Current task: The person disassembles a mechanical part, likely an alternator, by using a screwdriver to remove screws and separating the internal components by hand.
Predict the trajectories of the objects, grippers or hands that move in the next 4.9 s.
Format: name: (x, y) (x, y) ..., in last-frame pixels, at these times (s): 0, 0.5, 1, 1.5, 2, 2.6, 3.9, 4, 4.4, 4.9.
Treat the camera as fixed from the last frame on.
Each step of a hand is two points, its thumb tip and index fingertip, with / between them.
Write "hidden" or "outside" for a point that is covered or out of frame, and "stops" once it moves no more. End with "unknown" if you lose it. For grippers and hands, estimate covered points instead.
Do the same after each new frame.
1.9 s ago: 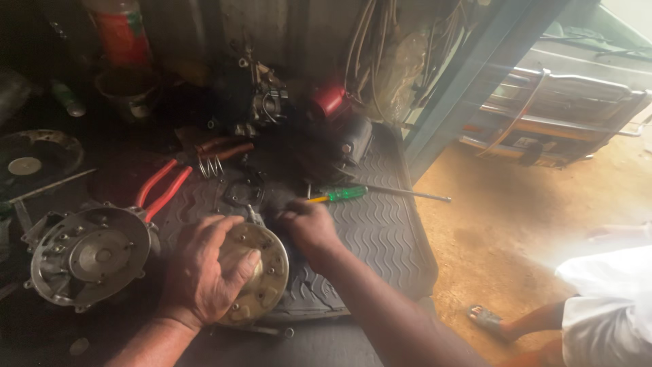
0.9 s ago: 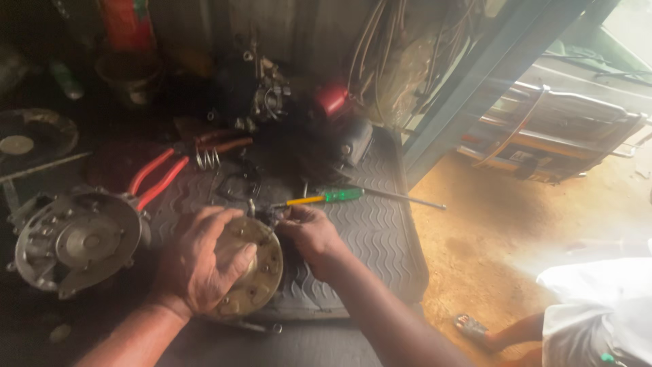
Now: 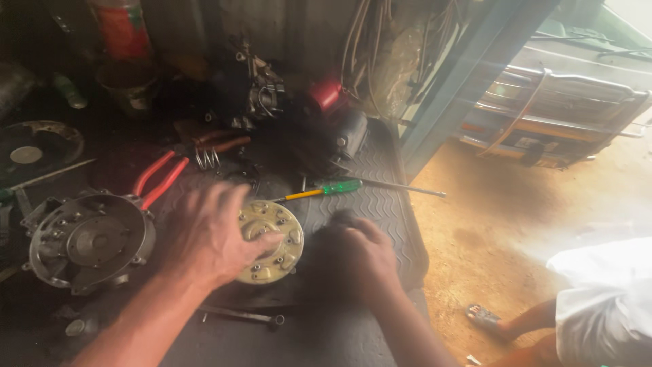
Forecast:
round metal assembly with brass cover: (267, 243) (267, 242) (278, 243) (280, 235) (286, 236) (295, 229) (278, 232) (283, 225) stops
dark cleaning rag: (334, 236) (308, 228) (316, 225) (290, 319) (349, 257) (332, 220) (307, 236) (299, 251) (298, 243) (314, 262)
left hand: (277, 239)/(244, 184) (272, 199)/(262, 196) (273, 199)/(266, 205) (291, 206)/(262, 196) (286, 200)/(263, 212) (299, 208)/(278, 192) (273, 201)/(263, 189) stops
right hand: (347, 232)/(339, 226) (307, 231)/(314, 231) (325, 234)/(319, 228) (283, 315)/(288, 303) (365, 255)/(360, 238) (332, 230)/(336, 218) (308, 253)/(303, 243) (304, 259)/(298, 250) (296, 256)/(302, 259) (307, 262)/(309, 255)

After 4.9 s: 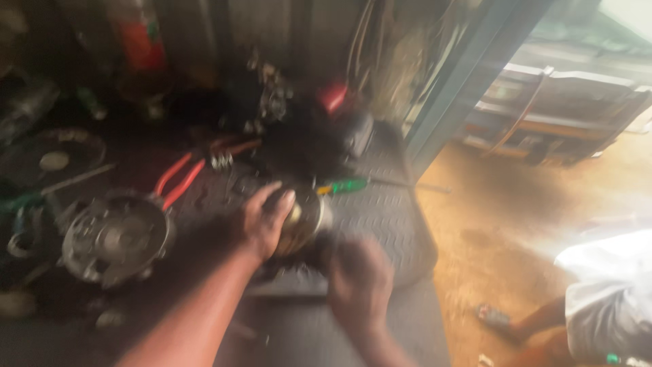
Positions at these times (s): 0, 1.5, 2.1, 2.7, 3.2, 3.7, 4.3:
round metal assembly with brass cover: (298, 222) (294, 234) (288, 232) (286, 234) (286, 239) (284, 234) (279, 221)
dark cleaning rag: (328, 250) (383, 242) (397, 221) (388, 219) (325, 207) (369, 217) (331, 273)
left hand: (290, 196)/(278, 184) (299, 209)/(265, 191) (312, 224)/(296, 185) (289, 205)/(269, 190) (285, 208)/(269, 193) (284, 205)/(265, 190) (285, 191)/(260, 183)
right hand: (321, 250)/(323, 244) (387, 241)/(384, 230) (381, 227)/(377, 217) (376, 224)/(372, 214) (324, 219)/(315, 204) (351, 228)/(335, 218) (332, 290)/(322, 282)

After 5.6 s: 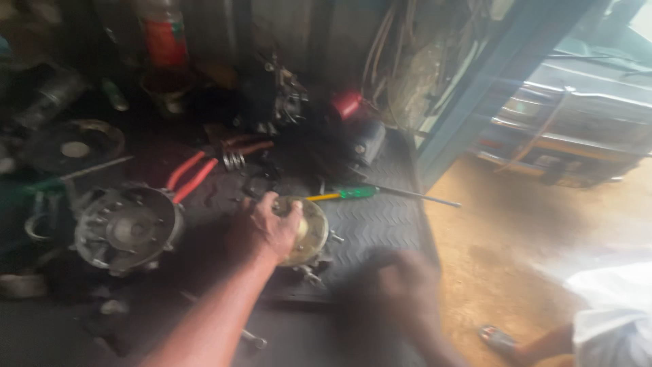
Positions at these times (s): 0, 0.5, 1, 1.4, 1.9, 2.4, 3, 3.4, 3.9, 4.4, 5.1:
dark cleaning rag: (375, 271) (369, 238) stops
green and yellow screwdriver: (339, 195) (337, 196) (374, 179) (400, 329) (378, 281) (396, 266) (398, 281) (396, 292) (399, 290) (381, 274) (379, 256)
right hand: (383, 264)/(376, 247) (351, 209)/(349, 194) (380, 203)/(374, 193) (405, 311)/(385, 307) (360, 279)/(362, 281) (341, 281)/(342, 276) (333, 266)/(338, 263) (328, 274)/(331, 269) (326, 274)/(330, 271) (319, 271)/(326, 268) (322, 270)/(325, 262)

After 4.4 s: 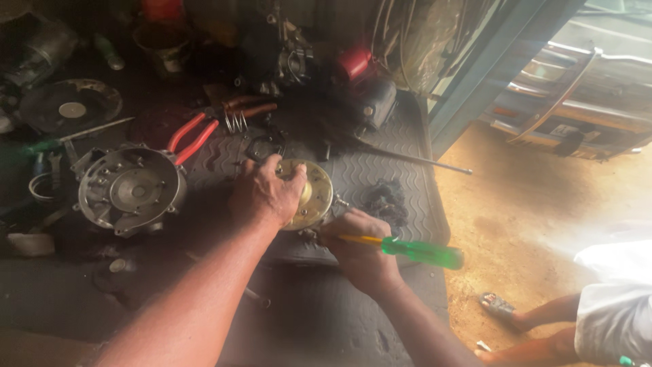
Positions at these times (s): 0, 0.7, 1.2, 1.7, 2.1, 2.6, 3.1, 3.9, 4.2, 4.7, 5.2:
green and yellow screwdriver: (386, 244) (387, 225) (399, 225) (395, 224) (402, 229) (406, 223) (404, 221) (417, 238) (409, 301) (406, 298) (362, 292)
left hand: (301, 170)/(275, 161) (302, 170)/(275, 160) (302, 170)/(275, 160) (301, 169)/(273, 159) (302, 168)/(275, 159) (302, 168)/(275, 159) (305, 167)/(277, 154) (304, 171)/(277, 159) (302, 171)/(275, 163) (305, 171)/(278, 160) (298, 168)/(291, 159)
right hand: (321, 239)/(328, 236) (323, 238)/(327, 230) (325, 234)/(332, 228) (325, 232)/(332, 228) (328, 233)/(335, 230) (334, 229)/(340, 227) (324, 229)/(336, 227) (361, 246)/(360, 241) (366, 275)/(369, 265) (374, 274)/(376, 261) (336, 249)/(337, 239)

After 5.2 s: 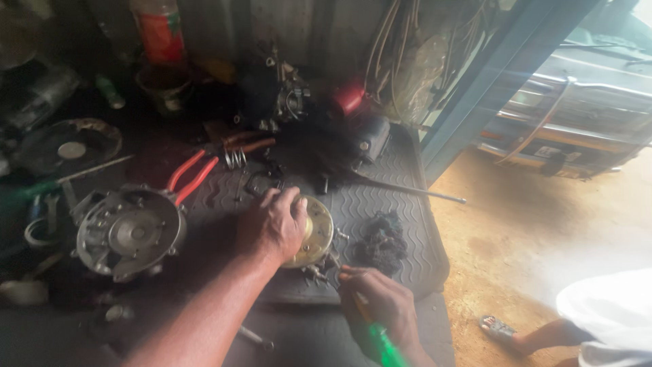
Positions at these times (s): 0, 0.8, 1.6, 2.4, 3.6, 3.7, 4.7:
green and yellow screwdriver: (374, 328) (374, 334) (380, 318) (359, 331) (397, 276) (401, 289) (393, 261)
right hand: (345, 283)/(346, 274) (338, 273)/(341, 265) (339, 270)/(340, 267) (333, 277)/(332, 263) (349, 260)/(349, 262) (350, 259)/(351, 258) (352, 254)/(354, 248)

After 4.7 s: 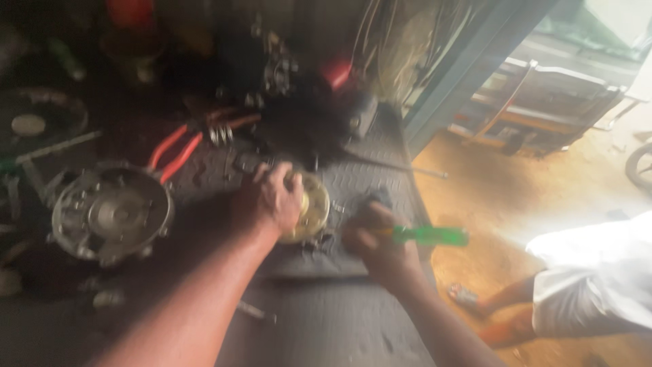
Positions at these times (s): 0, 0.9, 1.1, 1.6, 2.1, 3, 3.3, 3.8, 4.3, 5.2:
round metal assembly with brass cover: (298, 207) (305, 209) (305, 208) (304, 207) (300, 210) (301, 208) (301, 209) (303, 206) (299, 199) (302, 189)
dark cleaning rag: (375, 202) (375, 202) (375, 202) (375, 202) (375, 202) (375, 202) (375, 202) (375, 202) (375, 202) (357, 209)
green and yellow screwdriver: (398, 234) (399, 261) (399, 272) (413, 254) (405, 234) (401, 260) (405, 251) (419, 246) (410, 305) (316, 293)
left hand: (298, 178)/(289, 171) (304, 179)/(294, 170) (305, 179)/(295, 170) (304, 179)/(293, 171) (302, 181)/(292, 173) (303, 181)/(293, 172) (302, 180)/(292, 173) (302, 180)/(292, 172) (299, 174)/(288, 168) (294, 161)/(279, 157)
right hand: (358, 230)/(359, 224) (365, 244)/(362, 234) (366, 244)/(363, 233) (368, 243)/(363, 233) (364, 230)/(362, 226) (362, 247)/(358, 239) (363, 243)/(363, 241) (372, 244)/(362, 235) (376, 278)/(374, 271) (369, 203)/(363, 198)

